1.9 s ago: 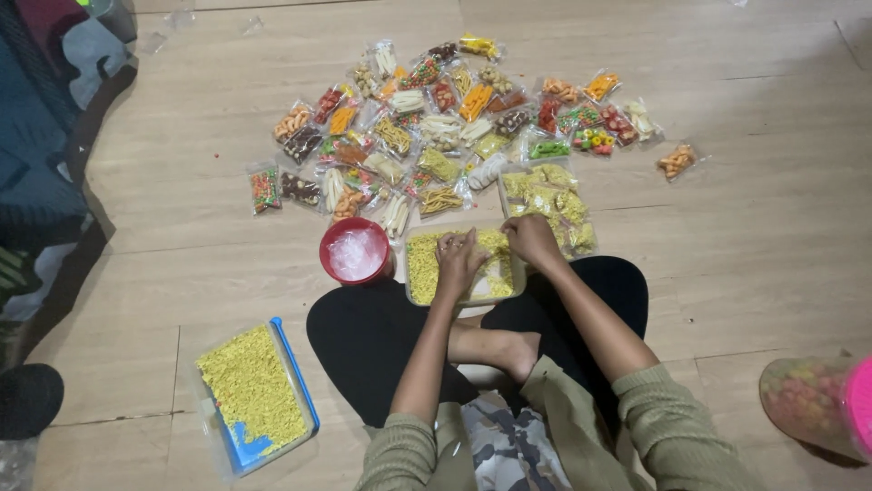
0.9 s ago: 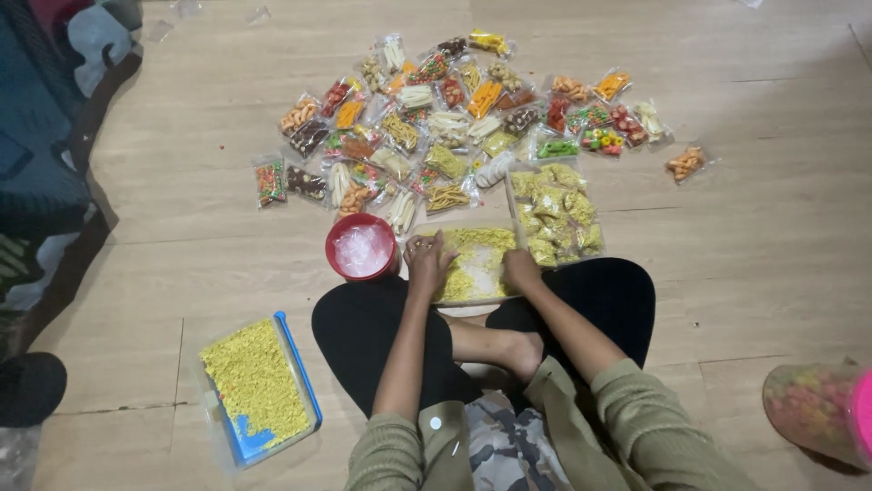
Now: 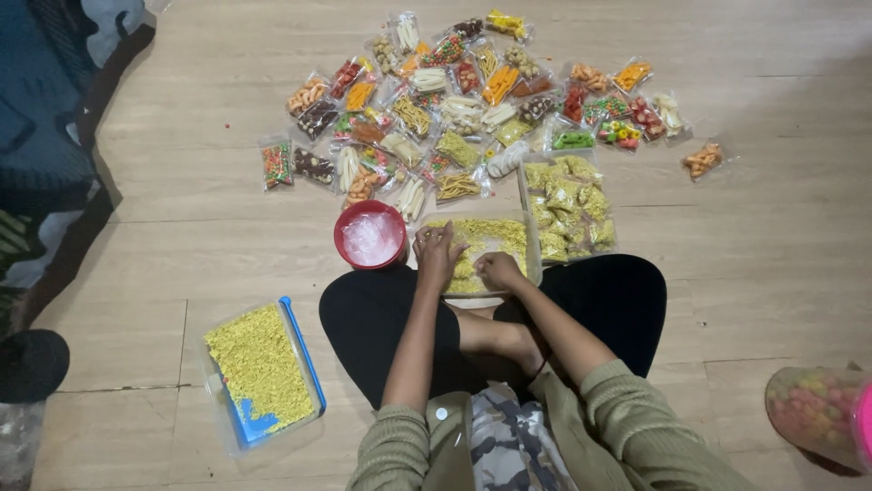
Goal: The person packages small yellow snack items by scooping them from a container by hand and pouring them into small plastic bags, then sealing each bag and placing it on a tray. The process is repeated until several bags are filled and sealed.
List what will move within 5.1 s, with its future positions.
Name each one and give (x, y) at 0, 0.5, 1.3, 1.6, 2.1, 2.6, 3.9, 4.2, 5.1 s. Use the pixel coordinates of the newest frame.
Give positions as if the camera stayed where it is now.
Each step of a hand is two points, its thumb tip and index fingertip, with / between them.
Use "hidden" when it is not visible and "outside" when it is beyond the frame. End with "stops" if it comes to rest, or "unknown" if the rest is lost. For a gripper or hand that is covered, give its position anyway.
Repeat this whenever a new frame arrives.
small clear plastic bag of yellow snacks: (439, 245) (460, 246) (485, 245) (455, 244) (441, 243) (442, 243) (487, 247) (487, 246) (439, 247)
left hand: (469, 247)/(452, 224) (484, 255)/(474, 227) (508, 248)/(490, 224) (481, 237)/(461, 217) (470, 239)/(450, 217) (472, 239)/(452, 218) (507, 251)/(494, 226) (507, 253)/(492, 227) (467, 244)/(446, 222)
right hand: (478, 267)/(474, 268) (520, 233)/(516, 233) (530, 225)/(525, 224) (525, 230)/(521, 228) (494, 263)/(491, 254) (473, 268)/(470, 269) (537, 231)/(533, 231) (533, 227)/(527, 226) (479, 283)/(475, 279)

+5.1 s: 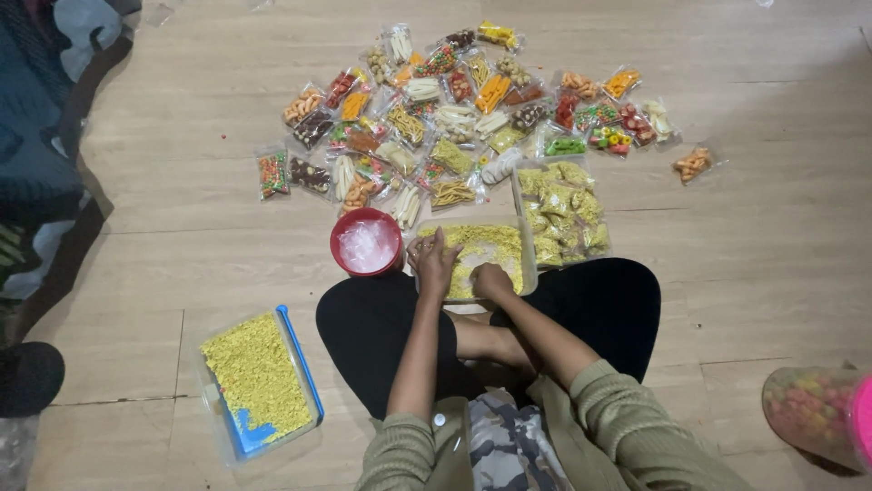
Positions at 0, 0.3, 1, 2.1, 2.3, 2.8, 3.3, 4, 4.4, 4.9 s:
small clear plastic bag of yellow snacks: (435, 252) (435, 253) (471, 251) (440, 250) (434, 251) (435, 250) (451, 251) (485, 245) stops
left hand: (463, 249)/(442, 228) (463, 249)/(441, 228) (496, 253)/(477, 228) (466, 244)/(446, 222) (459, 245)/(437, 226) (464, 246)/(443, 225) (477, 253)/(460, 228) (501, 253)/(484, 226) (502, 259)/(490, 245) (496, 257)/(483, 248)
right hand: (475, 288)/(472, 284) (473, 280)/(468, 285) (514, 231)/(510, 231) (513, 255)/(509, 251) (504, 279)/(503, 275) (479, 284)/(476, 282) (514, 241)/(509, 241) (512, 234)/(502, 230) (507, 238)/(497, 237) (517, 237)/(509, 233)

